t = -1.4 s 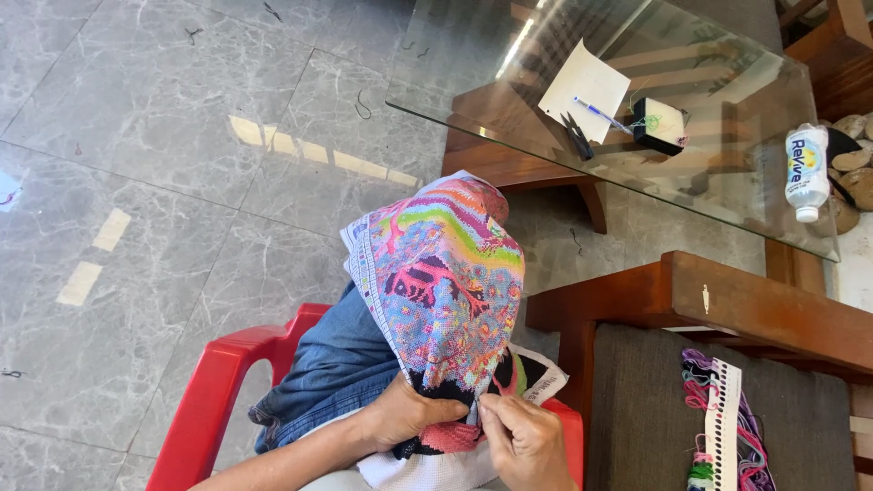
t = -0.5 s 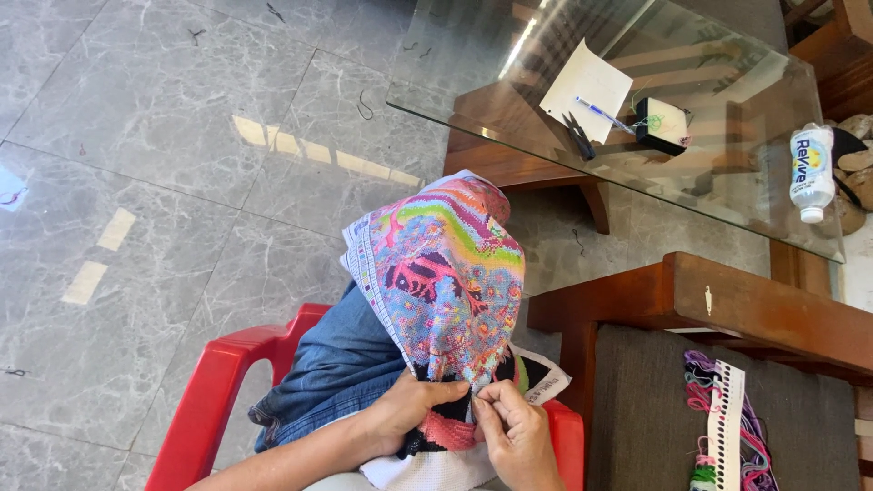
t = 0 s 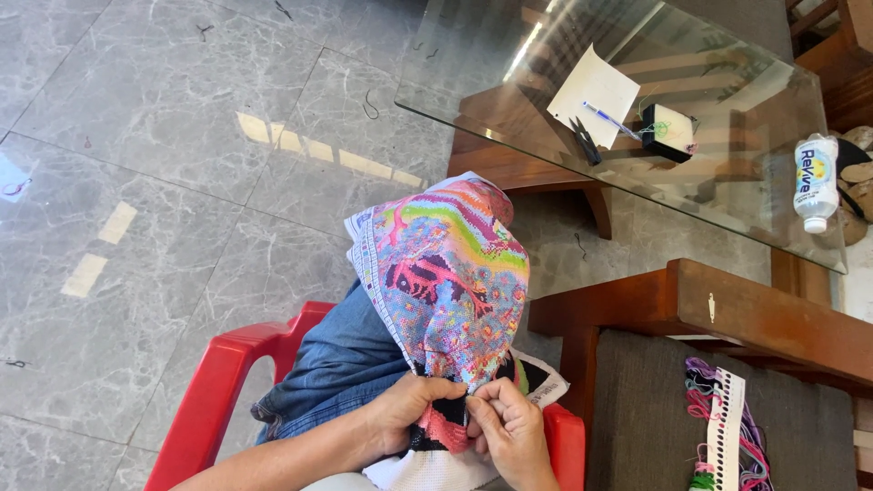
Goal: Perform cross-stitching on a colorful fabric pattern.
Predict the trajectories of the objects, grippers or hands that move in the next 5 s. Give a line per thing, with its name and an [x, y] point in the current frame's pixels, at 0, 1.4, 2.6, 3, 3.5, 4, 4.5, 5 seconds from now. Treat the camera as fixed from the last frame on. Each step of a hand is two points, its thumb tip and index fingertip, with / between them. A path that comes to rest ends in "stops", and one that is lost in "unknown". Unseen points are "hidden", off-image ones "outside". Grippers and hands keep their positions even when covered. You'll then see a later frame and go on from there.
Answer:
needle with black thread: [467, 397] [805, 277] [481, 392] [483, 393] [477, 392] [477, 392] [485, 395] [467, 390]
left hand: [464, 391]/[466, 391] [464, 425]/[472, 384] [470, 399]/[476, 368] [469, 399]/[475, 371] [467, 398]/[474, 374] [467, 398]/[474, 374] [473, 411]/[480, 370] [480, 415]/[481, 375]
right hand: [469, 401]/[471, 410] outside/[841, 284] [494, 408]/[488, 387] [492, 404]/[491, 391] [487, 401]/[485, 397] [487, 398]/[482, 393] [493, 397]/[493, 399] [479, 396]/[470, 390]

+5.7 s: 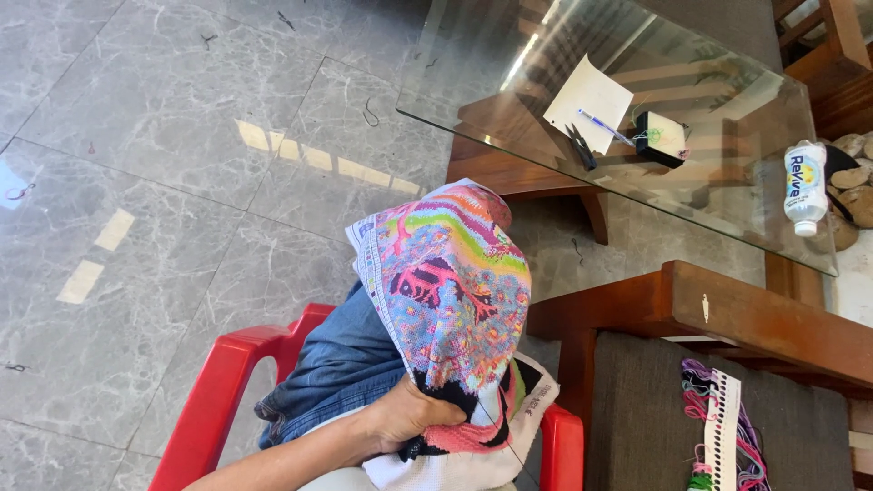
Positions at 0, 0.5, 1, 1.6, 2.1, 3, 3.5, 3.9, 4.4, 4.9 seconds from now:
needle with black thread: [477, 399] [484, 403] [483, 400] [482, 403] [472, 401] [478, 405] [466, 387] [538, 269] [533, 376] [480, 394]
left hand: [466, 417]/[474, 383] [466, 422]/[473, 392] [467, 423]/[471, 389] [467, 424]/[469, 391] [467, 396]/[473, 386] [477, 421]/[480, 382] [479, 425]/[482, 375] [473, 429]/[480, 379] [472, 418]/[476, 375] [469, 403]/[473, 373]

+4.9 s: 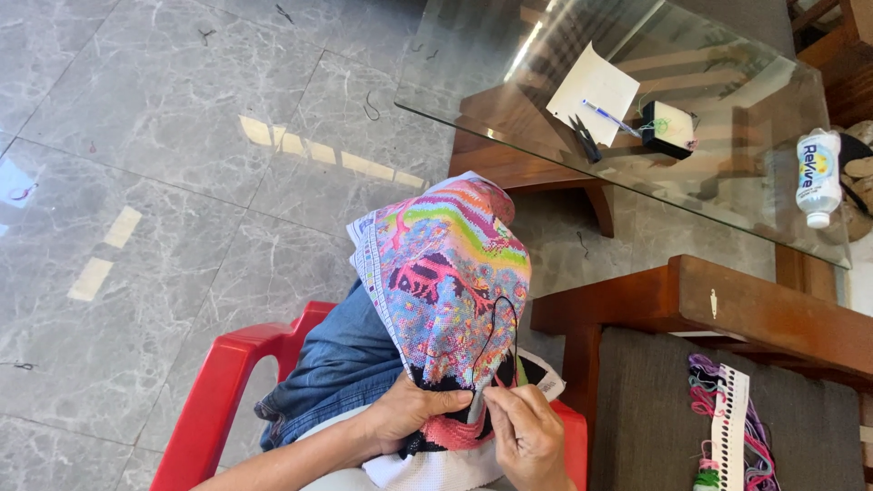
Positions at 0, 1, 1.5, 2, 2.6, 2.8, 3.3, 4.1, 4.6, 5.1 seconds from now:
left hand: [472, 398]/[476, 369] [468, 391]/[476, 372] [471, 392]/[477, 366] [473, 392]/[479, 369] [473, 396]/[479, 376] [473, 395]/[480, 374] [474, 397]/[481, 372] [486, 411]/[485, 371] [478, 417]/[484, 373] [475, 411]/[484, 374]

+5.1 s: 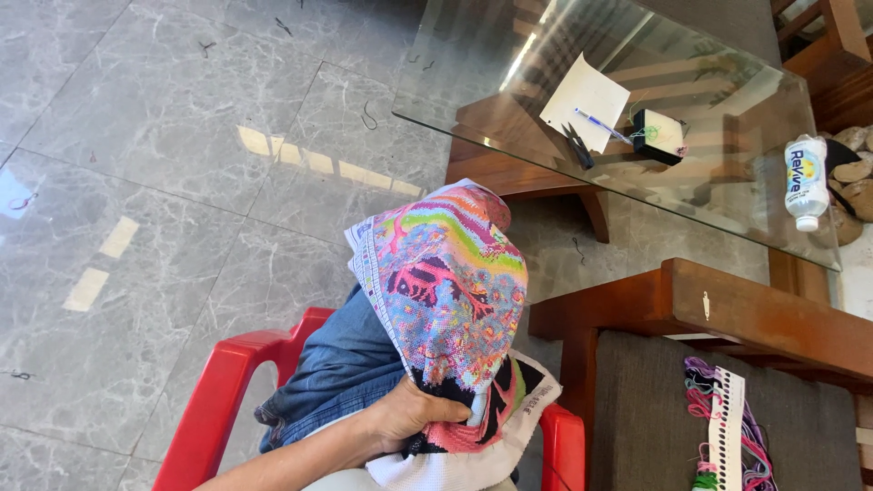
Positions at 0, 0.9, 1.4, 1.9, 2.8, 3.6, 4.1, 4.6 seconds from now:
left hand: [471, 415]/[479, 378] [474, 419]/[476, 384] [476, 419]/[477, 386] [476, 417]/[474, 383] [476, 416]/[475, 382] [469, 387]/[473, 378] [470, 387]/[471, 389] [478, 418]/[477, 376]
right hand: [548, 472]/[540, 464] [491, 410]/[490, 401] [491, 411]/[488, 403] [494, 411]/[488, 410] [493, 411]/[489, 412] [483, 406]/[478, 403] [481, 402]/[473, 403] [483, 398]/[483, 386]

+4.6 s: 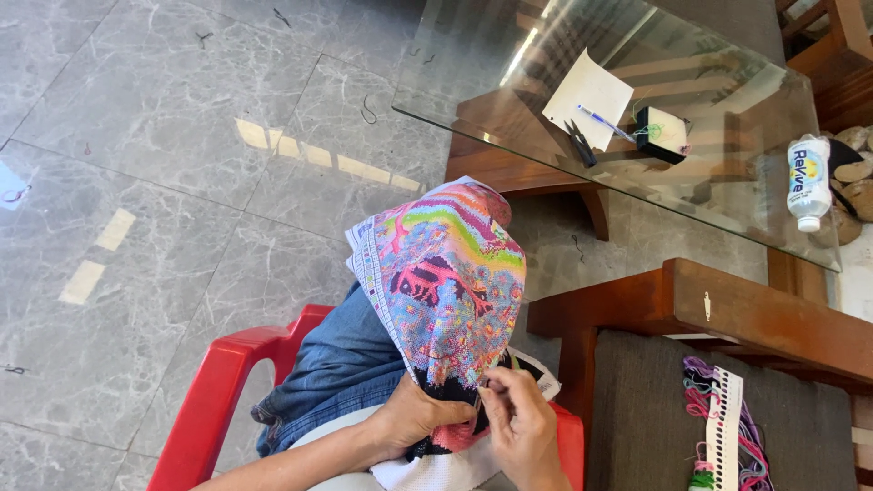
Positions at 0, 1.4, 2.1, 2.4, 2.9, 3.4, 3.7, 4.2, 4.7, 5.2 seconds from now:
needle with black thread: [480, 387] [477, 383] [474, 388] [474, 387] [467, 388] [477, 391] [465, 388] [528, 476] [501, 436] [470, 388]
left hand: [478, 412]/[477, 370] [467, 387]/[470, 362] [470, 397]/[474, 361] [464, 391]/[467, 366] [459, 392]/[463, 370] [472, 408]/[474, 365] stops
right hand: [483, 393]/[483, 380] [490, 396]/[482, 383] [497, 399]/[481, 385] [488, 397]/[482, 385] [480, 395]/[476, 385] [487, 392]/[484, 389] [472, 396]/[474, 382] [503, 453]/[511, 475] unknown

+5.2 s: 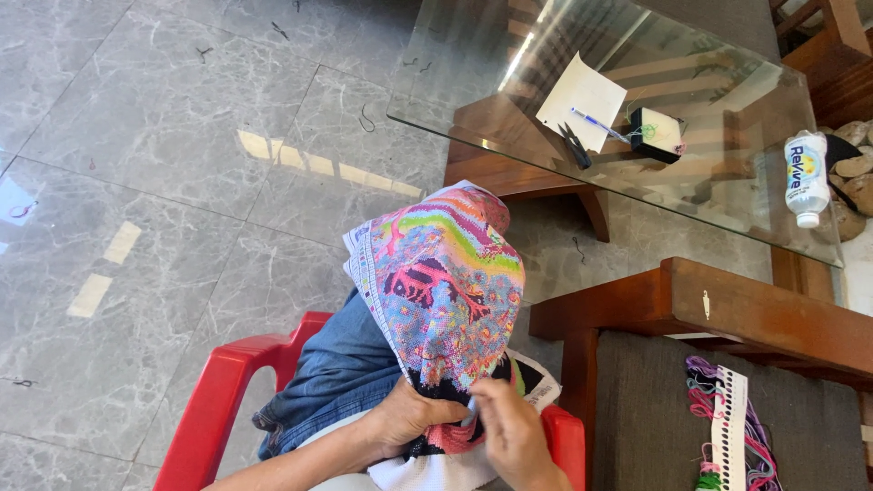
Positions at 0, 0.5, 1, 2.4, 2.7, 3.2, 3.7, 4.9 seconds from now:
left hand: [472, 414]/[473, 380] [472, 413]/[474, 377] [473, 413]/[472, 374] [476, 406]/[476, 374] [470, 388]/[473, 371] [467, 391]/[471, 394] [476, 400]/[477, 385] [483, 414]/[479, 370]
right hand: [486, 403]/[479, 395] [491, 406]/[485, 391] [487, 402]/[485, 395] [490, 401]/[485, 401] [487, 400]/[485, 403] [481, 399]/[478, 404] [485, 397]/[484, 400] [472, 386]/[473, 382]

